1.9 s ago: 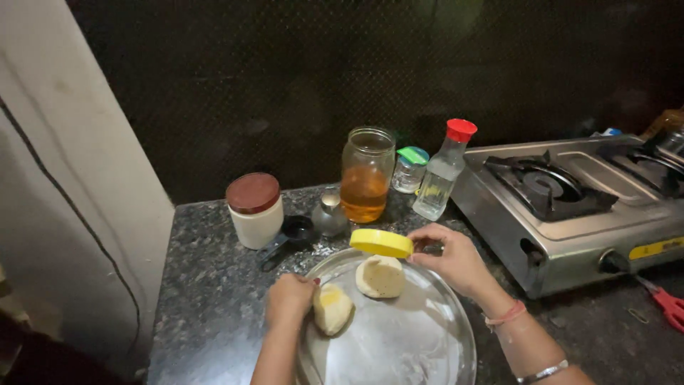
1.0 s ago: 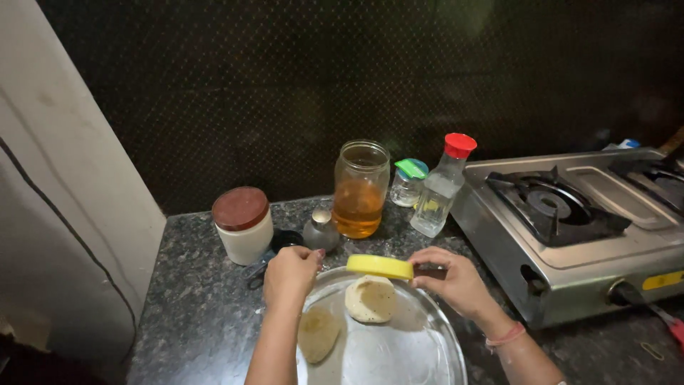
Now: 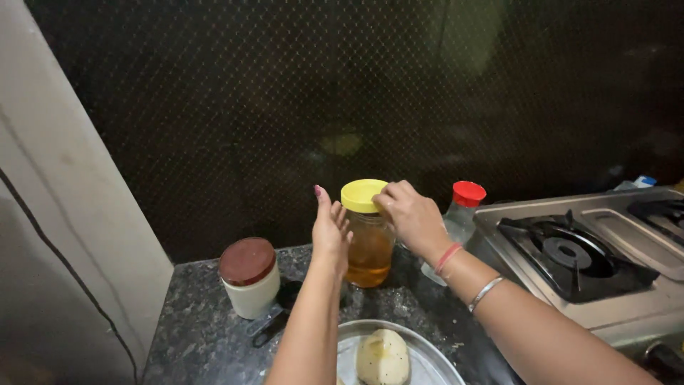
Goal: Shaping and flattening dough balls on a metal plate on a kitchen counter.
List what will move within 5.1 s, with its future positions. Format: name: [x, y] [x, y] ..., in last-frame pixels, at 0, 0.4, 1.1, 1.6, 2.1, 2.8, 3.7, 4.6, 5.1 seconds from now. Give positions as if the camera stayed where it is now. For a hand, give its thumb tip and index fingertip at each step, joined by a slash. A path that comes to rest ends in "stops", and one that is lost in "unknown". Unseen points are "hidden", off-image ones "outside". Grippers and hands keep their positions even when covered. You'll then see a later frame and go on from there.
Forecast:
yellow jar lid: [364, 195] [367, 202] [365, 206] [363, 204] [361, 204] [363, 203] [366, 201] [368, 201] [362, 208]
left hand: [317, 190]/[337, 204] [337, 188]/[356, 201] [325, 191]/[337, 198] [325, 192]/[337, 198] [325, 191]/[341, 198] [333, 192]/[335, 200] [343, 197]/[346, 204] [331, 197]/[349, 206] [308, 284]/[307, 290]
right hand: [384, 217]/[377, 202] [383, 227]/[378, 214] [341, 221]/[358, 187] [340, 212]/[375, 193] [342, 216]/[350, 190] [339, 206]/[368, 196] [347, 212]/[347, 185] [357, 218]/[349, 181] [311, 259]/[307, 222]

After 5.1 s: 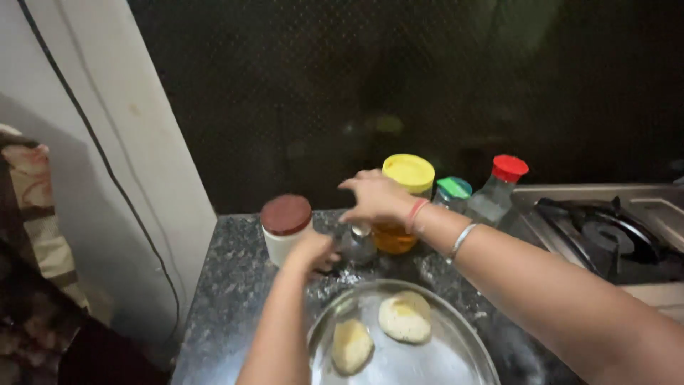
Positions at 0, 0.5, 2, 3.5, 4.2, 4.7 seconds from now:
green checked kitchen cloth: hidden outside [285, 345] [236, 363] stops
larger speckled dough ball: [405, 317] [405, 317] [405, 317] [405, 317] [411, 333] [422, 330]
left hand: [338, 247]/[337, 253] [279, 314]/[283, 300] [246, 268]/[241, 282] [248, 300]/[234, 312] [352, 312]/[353, 310] [403, 304]/[402, 301]
right hand: [345, 220]/[343, 184] [274, 324]/[272, 301] [257, 304]/[239, 287] [333, 290]/[330, 275] [419, 317]/[421, 306] [415, 318]/[421, 305]

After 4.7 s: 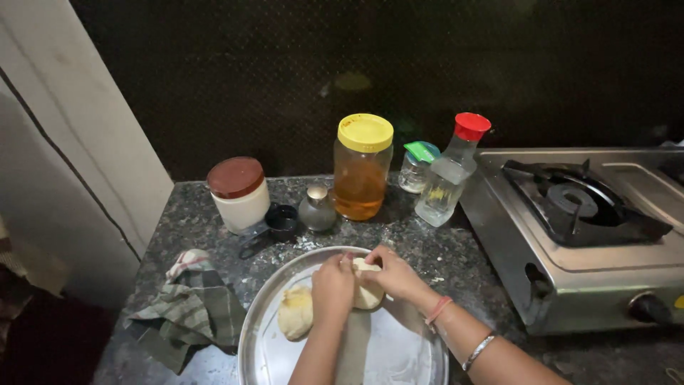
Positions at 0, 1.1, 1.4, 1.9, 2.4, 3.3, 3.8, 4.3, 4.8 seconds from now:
larger speckled dough ball: [366, 284] [364, 279] [362, 283] [358, 282] [355, 281] [350, 288] [367, 301] [360, 297] [369, 306]
left hand: [348, 260]/[349, 259] [341, 261]/[357, 261] [337, 263]/[353, 263] [334, 267]/[346, 259] [332, 270]/[350, 263] [331, 271]/[350, 264] [322, 274]/[354, 268] stops
right hand: [363, 275]/[372, 264] [364, 294]/[358, 263] [363, 285]/[357, 266] [360, 294]/[357, 273] [366, 280]/[367, 278] [363, 288]/[346, 271] [377, 269]/[366, 273] [367, 296]/[351, 274] [369, 305]/[358, 294]

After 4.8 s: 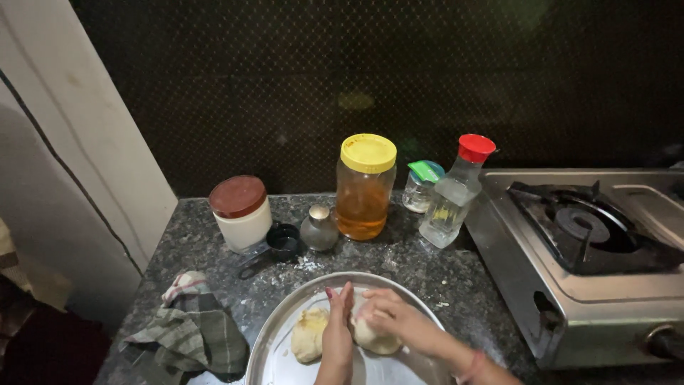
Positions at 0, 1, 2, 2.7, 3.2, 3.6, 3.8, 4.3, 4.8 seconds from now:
larger speckled dough ball: [375, 330] [372, 331] [372, 332] [384, 321] [373, 303] [377, 307] [379, 309] [376, 313] [370, 322]
left hand: [330, 295]/[352, 285] [330, 298]/[353, 289] [329, 299]/[353, 285] [347, 301]/[354, 281] [342, 297]/[362, 286] unknown
right hand: [375, 327]/[364, 315] [368, 344]/[355, 320] [372, 342]/[361, 318] [389, 293]/[377, 298] unknown

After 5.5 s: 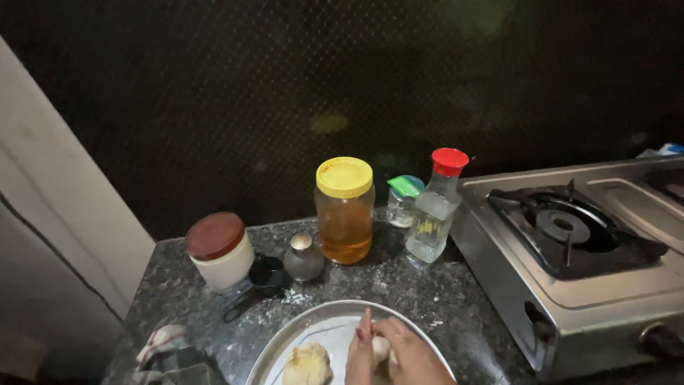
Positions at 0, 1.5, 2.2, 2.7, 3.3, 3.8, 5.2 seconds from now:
larger speckled dough ball: [381, 350] [377, 356] [373, 366] [366, 362] [368, 350] [368, 356] [384, 361]
left hand: [355, 323]/[369, 311] [339, 330]/[366, 315] [322, 336]/[345, 315] [321, 335]/[345, 318] [324, 330]/[345, 317] [334, 332]/[353, 325] [366, 327]/[370, 327]
right hand: [396, 358]/[372, 330] [380, 372]/[367, 326] [375, 383]/[371, 356] [386, 365]/[358, 338] [368, 342]/[358, 320] [382, 358]/[365, 334] [390, 332]/[390, 330]

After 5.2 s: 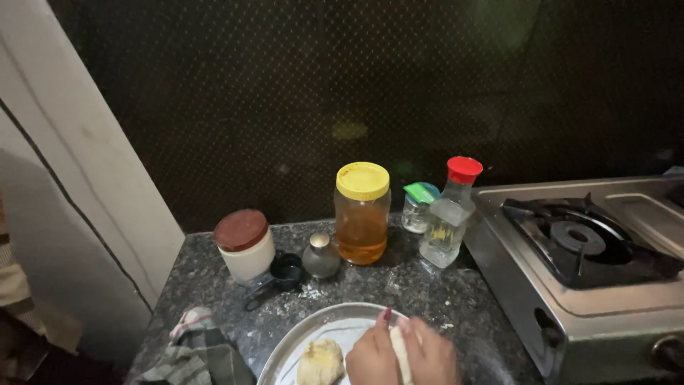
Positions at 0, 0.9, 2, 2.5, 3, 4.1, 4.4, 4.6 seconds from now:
larger speckled dough ball: [400, 353] [393, 341] [377, 358] [402, 342] [397, 346] [387, 339] [403, 338] [396, 334]
left hand: [383, 319]/[386, 320] [372, 299]/[373, 320] [348, 310]/[347, 313] [370, 304]/[349, 296] [379, 311]/[385, 319] [371, 291]/[381, 326] [367, 300]/[379, 309] [366, 299]/[391, 308]
right hand: [406, 325]/[406, 325] [390, 340]/[400, 320] [400, 343]/[390, 336] [409, 336]/[411, 319] [406, 319]/[404, 321] [402, 318]/[405, 314] [422, 295]/[402, 316] [418, 319]/[414, 306]

